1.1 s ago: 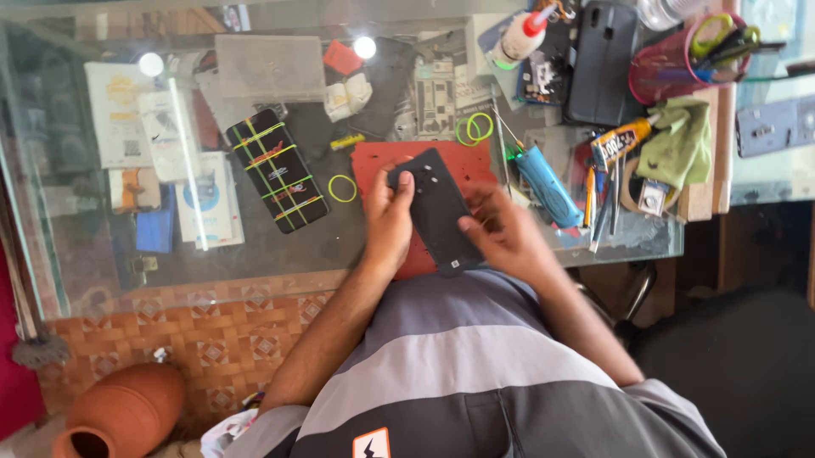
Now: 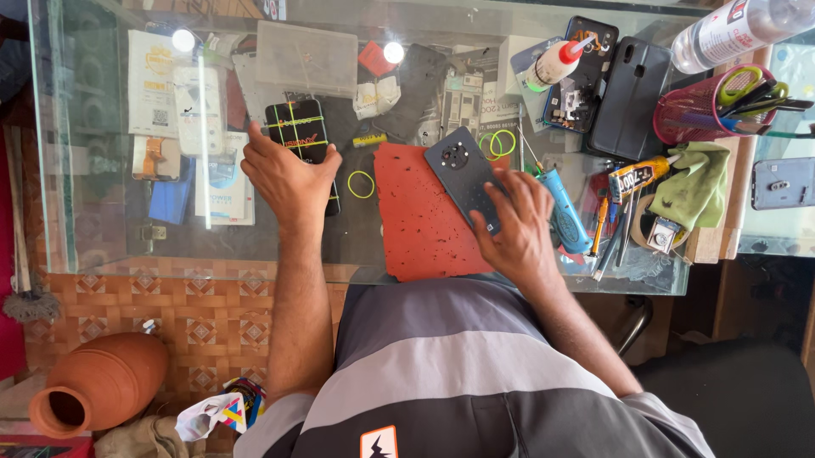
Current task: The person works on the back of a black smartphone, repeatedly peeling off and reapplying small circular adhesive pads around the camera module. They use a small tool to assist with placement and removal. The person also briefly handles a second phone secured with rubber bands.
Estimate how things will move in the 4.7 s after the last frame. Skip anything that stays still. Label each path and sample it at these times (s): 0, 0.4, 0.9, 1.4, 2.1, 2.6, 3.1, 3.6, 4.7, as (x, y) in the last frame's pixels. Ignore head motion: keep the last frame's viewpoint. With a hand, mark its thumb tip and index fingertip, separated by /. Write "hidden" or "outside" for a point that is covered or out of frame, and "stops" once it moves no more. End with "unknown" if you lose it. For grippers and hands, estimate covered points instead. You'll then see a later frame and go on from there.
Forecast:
smartphone with exposed back: (302, 155) (347, 194) (425, 204) (429, 208) (423, 202) (422, 188) (434, 181) (445, 216) (334, 228)
yellow-green rubber band: hidden hidden hidden (527, 187) (506, 205) (448, 234) (483, 205) (503, 185) (353, 133)
yellow rubber band: hidden hidden hidden hidden hidden hidden hidden (448, 205) (332, 211)
left hand: (330, 146)/(258, 122) (308, 191)/(364, 136) (441, 202)/(433, 155) (413, 184)/(420, 136) (415, 182)/(418, 134) (356, 174)/(385, 122) (412, 182)/(373, 125) (410, 184)/(455, 155) (285, 204)/(337, 170)
right hand: (476, 215)/(488, 184) (444, 240)/(445, 218) (440, 233)/(450, 224) (530, 206)/(520, 198) (509, 203)/(517, 223) (431, 256)/(444, 234) (470, 219)/(483, 214) (479, 206)/(490, 190) (400, 165)/(373, 148)

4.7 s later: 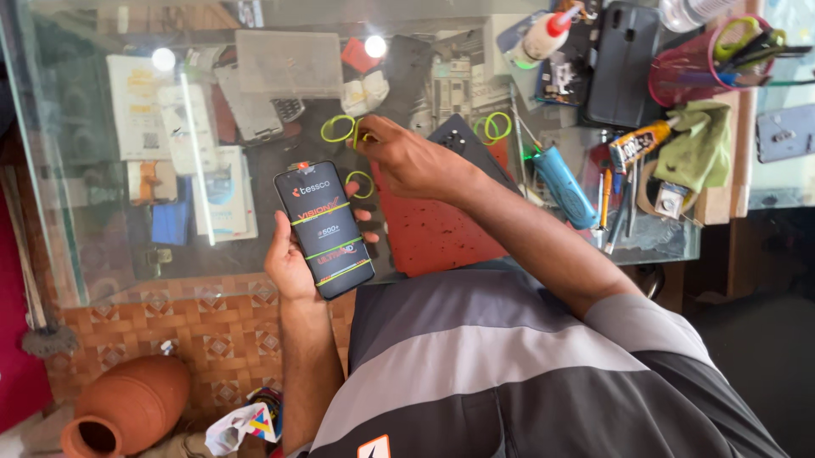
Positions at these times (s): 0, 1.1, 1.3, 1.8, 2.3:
smartphone with exposed back: (323, 229) (391, 196) (393, 198) (401, 200) (378, 230)
yellow rubber band: (320, 212) (391, 207) (388, 200) (420, 191) (377, 133)
left hand: (271, 210)/(321, 170) (401, 234)/(352, 177) (408, 231)/(349, 184) (409, 241)/(381, 187) (371, 254)/(374, 177)
right hand: (384, 159)/(355, 145) (389, 217)/(415, 198) (412, 196)/(424, 190) (444, 178)/(456, 173) (401, 138)/(403, 137)

